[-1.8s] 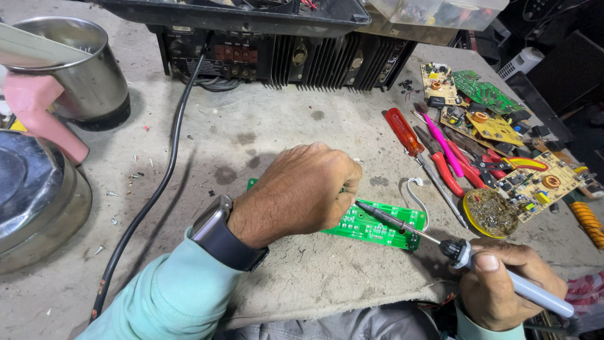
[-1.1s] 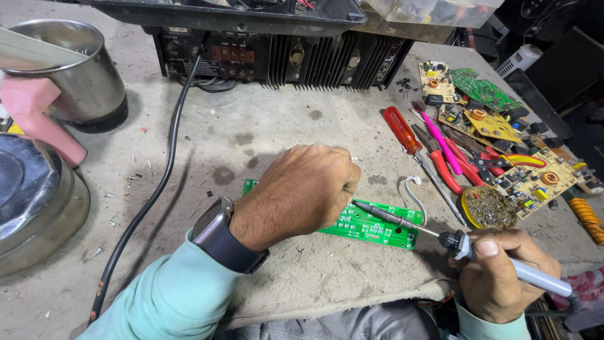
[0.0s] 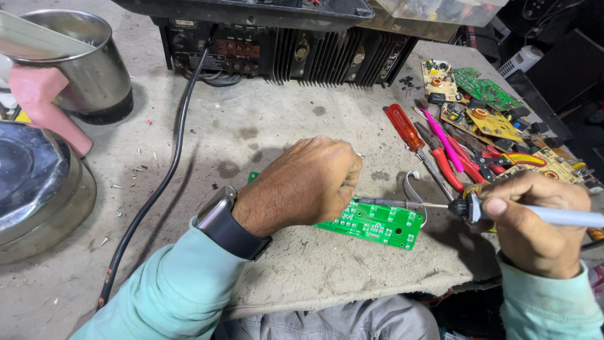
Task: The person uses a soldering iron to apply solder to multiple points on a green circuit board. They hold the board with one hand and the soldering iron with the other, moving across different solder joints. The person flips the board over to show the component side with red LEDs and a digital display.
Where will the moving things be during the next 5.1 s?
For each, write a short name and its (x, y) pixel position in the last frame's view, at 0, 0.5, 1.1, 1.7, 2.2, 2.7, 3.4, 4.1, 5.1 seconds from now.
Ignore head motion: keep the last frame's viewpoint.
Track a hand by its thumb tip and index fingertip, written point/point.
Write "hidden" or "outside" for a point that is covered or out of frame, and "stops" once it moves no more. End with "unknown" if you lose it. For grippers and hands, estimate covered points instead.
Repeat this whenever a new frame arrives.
grey-handled soldering iron: (472, 209) (525, 196) (454, 199) (440, 175) (474, 246) (463, 258) (469, 250) (484, 199) (491, 202)
long green circuit board: (347, 217) (344, 219) (347, 217) (347, 217) (347, 220) (346, 224) (350, 229) (351, 235) (352, 240)
small coil of solder wire: hidden (341, 178) (347, 172) (342, 184) (336, 185) (338, 190) (344, 196) (347, 202) (348, 206)
left hand: (342, 181)/(336, 185) (343, 187)/(337, 185) (371, 182)/(366, 181) (363, 203)/(359, 195) (332, 192)/(328, 197) (334, 200)/(331, 200) (334, 205)/(333, 202) (333, 210)/(330, 210) (332, 211)/(333, 214)
right hand: (493, 207)/(490, 212) (553, 194)/(547, 202) (464, 242)/(467, 202) (392, 216)/(448, 178) (481, 261)/(487, 250) (479, 269)/(473, 261) (487, 262)/(482, 248) (508, 206)/(493, 191) (517, 204)/(500, 193)

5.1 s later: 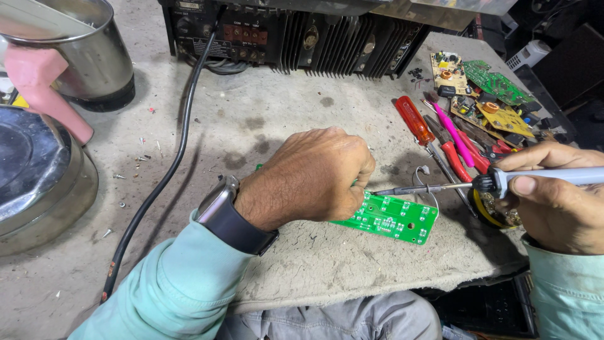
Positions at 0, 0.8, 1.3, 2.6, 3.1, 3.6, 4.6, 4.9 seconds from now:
grey-handled soldering iron: (497, 183) (498, 185) (499, 187) (492, 199) (485, 226) (489, 235) (492, 246) (495, 242)
long green circuit board: (361, 213) (363, 216) (363, 217) (365, 221) (361, 218) (366, 221) (370, 223) (371, 225)
left hand: (339, 187)/(339, 191) (343, 188)/(342, 193) (342, 193)/(342, 195) (340, 197)/(333, 197) (338, 192)/(331, 197) (345, 197)/(342, 195) (354, 201)/(347, 200) (355, 200)/(351, 202)
right hand: (524, 184)/(507, 173) (525, 186)/(508, 176) (528, 185)/(510, 177) (522, 202)/(510, 192) (504, 230)/(499, 221) (512, 243)/(506, 231) (517, 257)/(502, 244) (523, 250)/(507, 239)

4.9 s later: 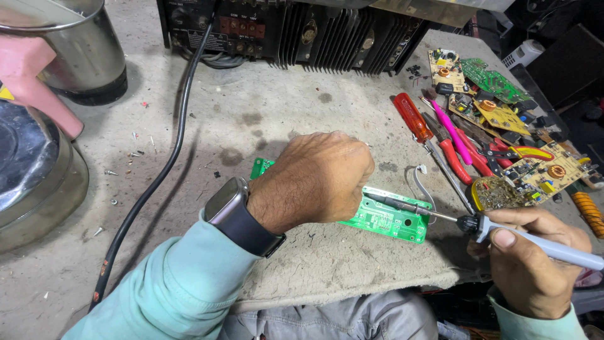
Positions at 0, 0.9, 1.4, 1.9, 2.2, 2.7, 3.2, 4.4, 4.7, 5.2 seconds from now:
grey-handled soldering iron: (481, 228) (533, 221) (459, 164) (490, 169) (529, 243) (481, 280) (477, 276) (492, 262) (500, 256) (507, 249)
long green circuit board: (361, 209) (358, 204) (365, 217) (365, 217) (364, 208) (362, 211) (364, 212) (366, 217) stops
small coil of solder wire: hidden (353, 168) (366, 180) (361, 180) (352, 180) (354, 179) (355, 182) (360, 188) stops
left hand: (346, 185)/(342, 187) (356, 171)/(350, 181) (402, 199)/(395, 197) (384, 196)/(380, 193) (355, 188)/(346, 191) (354, 188)/(348, 189) (353, 189)/(347, 192) (354, 196)/(348, 195) stops
right hand: (507, 235)/(493, 224) (559, 244)/(546, 221) (411, 207)/(474, 161) (436, 218)/(504, 179) (531, 268)/(553, 251) (483, 297)/(480, 291) (488, 291)/(489, 282) (503, 275)/(510, 267) (511, 274)/(519, 262) (524, 266)/(530, 255)

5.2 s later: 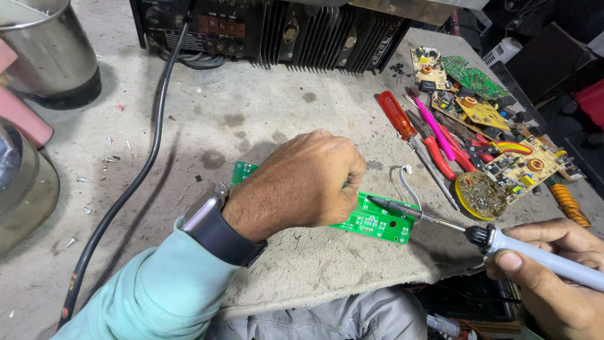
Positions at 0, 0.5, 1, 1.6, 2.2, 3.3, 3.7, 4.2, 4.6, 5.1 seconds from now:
grey-handled soldering iron: (491, 239) (489, 245) (525, 260) (491, 260) (473, 272) (457, 292) (459, 287) (472, 272) (468, 275) (492, 280)
long green circuit board: (353, 213) (361, 216) (357, 213) (359, 214) (361, 215) (361, 214) (362, 216) (363, 216) stops
right hand: (507, 255)/(512, 243) (502, 261)/(511, 248) (542, 275)/(546, 266) (508, 274)/(513, 269) (486, 284)/(495, 276) (455, 303)/(452, 293) (468, 298)/(476, 291) (486, 289)/(492, 279) (468, 292)/(470, 283) (514, 294)/(512, 285)

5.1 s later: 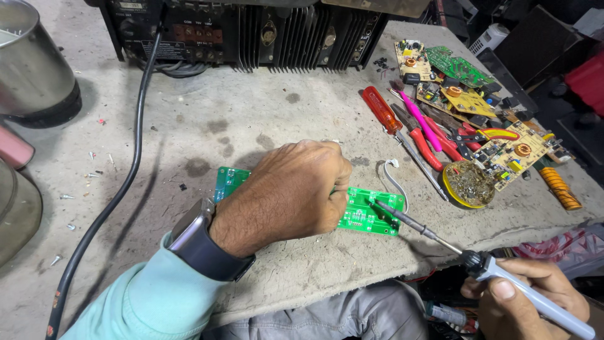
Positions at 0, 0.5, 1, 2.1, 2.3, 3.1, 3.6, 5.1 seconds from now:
grey-handled soldering iron: (485, 267) (482, 271) (465, 276) (454, 287) (448, 291) (452, 287) (501, 288) (504, 305)
long green circuit board: (347, 209) (357, 212) (266, 198) (272, 200) (273, 201) (270, 200) (266, 200) (306, 209)
small coil of solder wire: hidden (340, 198) hidden hidden hidden (353, 205) (348, 204) hidden
left hand: (332, 194)/(323, 196) (341, 201)/(336, 205) (351, 212)/(342, 210) (352, 215)/(346, 210) (353, 215)/(347, 211) (353, 212)/(340, 210) (347, 206)/(338, 210) (417, 298)/(408, 288)
right hand: (507, 280)/(505, 271) (506, 292)/(508, 271) (478, 290)/(486, 283) (461, 298)/(474, 286) (453, 302)/(472, 294) (457, 301)/(471, 291) (518, 308)/(522, 295) (441, 314)/(520, 312)

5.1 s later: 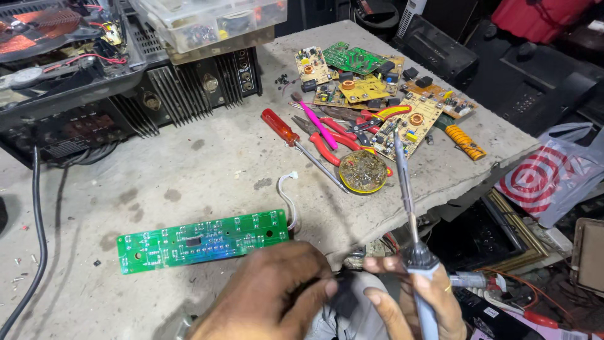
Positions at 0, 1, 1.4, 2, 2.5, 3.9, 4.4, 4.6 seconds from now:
grey-handled soldering iron: (422, 268) (382, 142) (384, 144) (387, 147) (401, 141) (413, 266) (400, 264) (401, 260)
long green circuit board: (204, 242) (204, 242) (204, 242) (204, 242) (204, 242) (248, 252) stops
left hand: (327, 289)/(324, 281) (334, 168)/(324, 171) (330, 176)/(322, 168) (333, 165)/(330, 159) (273, 189)/(271, 183) (247, 215)/(251, 221) (252, 213)/(252, 221) (260, 207)/(253, 218)
right hand: (378, 292)/(428, 271) (341, 199)/(378, 137) (341, 201)/(378, 138) (346, 200)/(383, 143) (361, 196)/(398, 146) (417, 276)/(420, 270) (407, 275)/(419, 260) (408, 272)/(420, 258)

